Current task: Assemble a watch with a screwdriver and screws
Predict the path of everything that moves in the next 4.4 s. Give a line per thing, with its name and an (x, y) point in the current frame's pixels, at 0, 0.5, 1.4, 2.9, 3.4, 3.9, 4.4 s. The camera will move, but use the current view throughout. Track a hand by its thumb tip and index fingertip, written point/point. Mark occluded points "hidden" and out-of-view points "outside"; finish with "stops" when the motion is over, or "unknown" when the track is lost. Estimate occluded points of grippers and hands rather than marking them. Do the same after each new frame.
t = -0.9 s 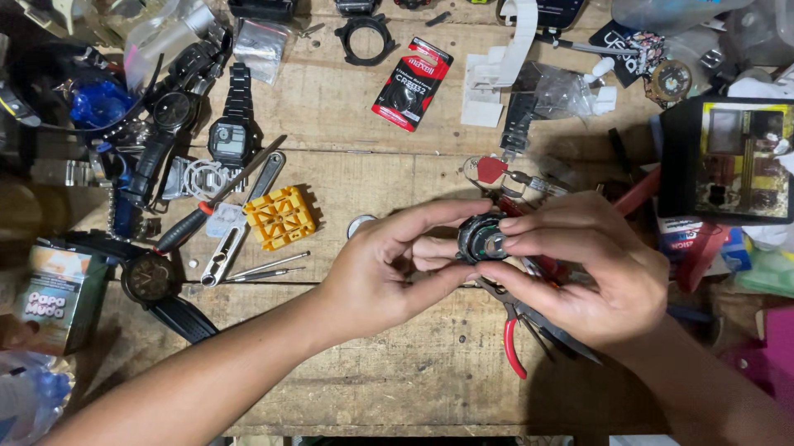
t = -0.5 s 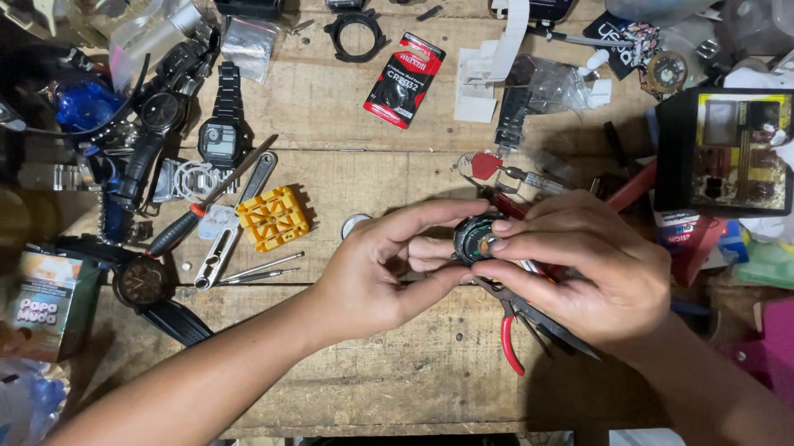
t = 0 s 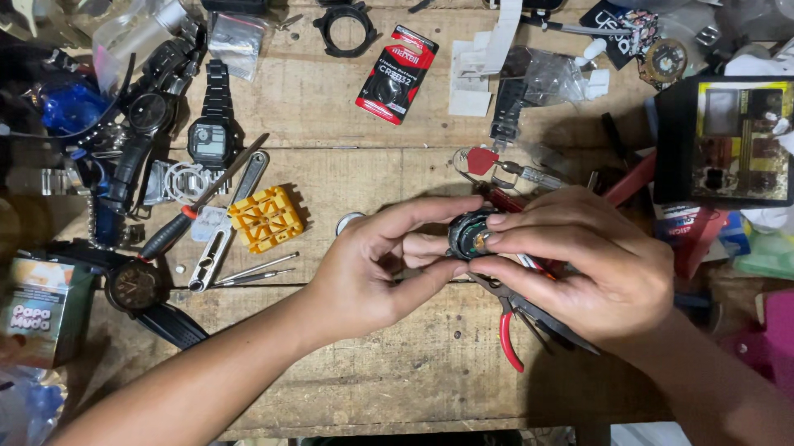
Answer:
round black watch case with movement: (473, 235) (471, 236) (460, 231) (456, 215) (306, 111) (329, 122) (417, 173)
round metal watch back cover: (351, 225) (351, 225) (351, 225) (351, 225) (351, 225) (361, 235) (485, 167)
left hand: (459, 272)/(473, 207) (458, 271)/(473, 205) (459, 253)/(467, 209) (454, 245)/(462, 190) (310, 133)/(282, 79) (322, 145)/(315, 86) (397, 202)/(415, 140)
right hand: (470, 273)/(500, 237) (466, 274)/(491, 238) (466, 255)/(481, 233) (483, 238)/(496, 193) (449, 251)/(443, 234) (354, 265)/(354, 243) (497, 182)/(498, 152)

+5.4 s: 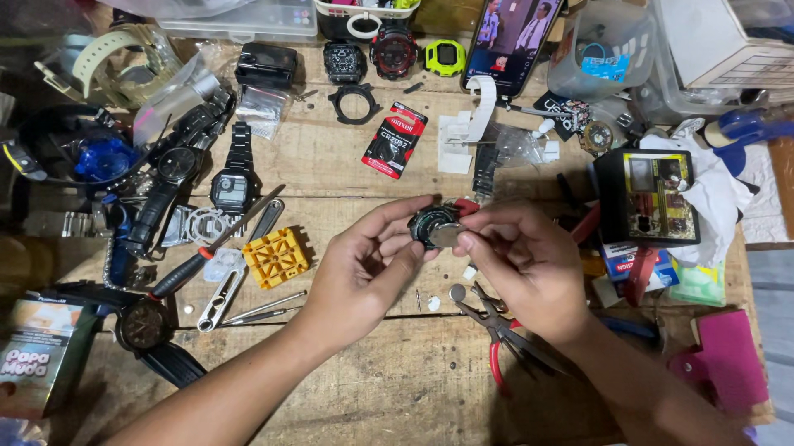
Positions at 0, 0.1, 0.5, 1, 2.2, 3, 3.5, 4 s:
round black watch case with movement: (433, 225) (432, 226) (439, 231) (440, 232) (440, 236) (440, 235) (442, 238) (446, 241)
round metal watch back cover: (447, 235) (445, 237) (443, 242) (444, 243) (445, 242) (443, 244) (443, 246) (447, 252)
left hand: (422, 251)/(432, 202) (423, 250)/(433, 201) (432, 259)/(441, 210) (433, 259)/(441, 209) (437, 261)/(445, 215) (432, 255)/(441, 221) (432, 255)/(442, 224) (439, 262)/(451, 229)
right hand: (467, 243)/(472, 225) (463, 245)/(468, 226) (458, 248)/(465, 234) (462, 249)/(470, 235) (456, 244)/(471, 230) (458, 251)/(462, 223) (459, 256)/(458, 224) (460, 255)/(458, 233)

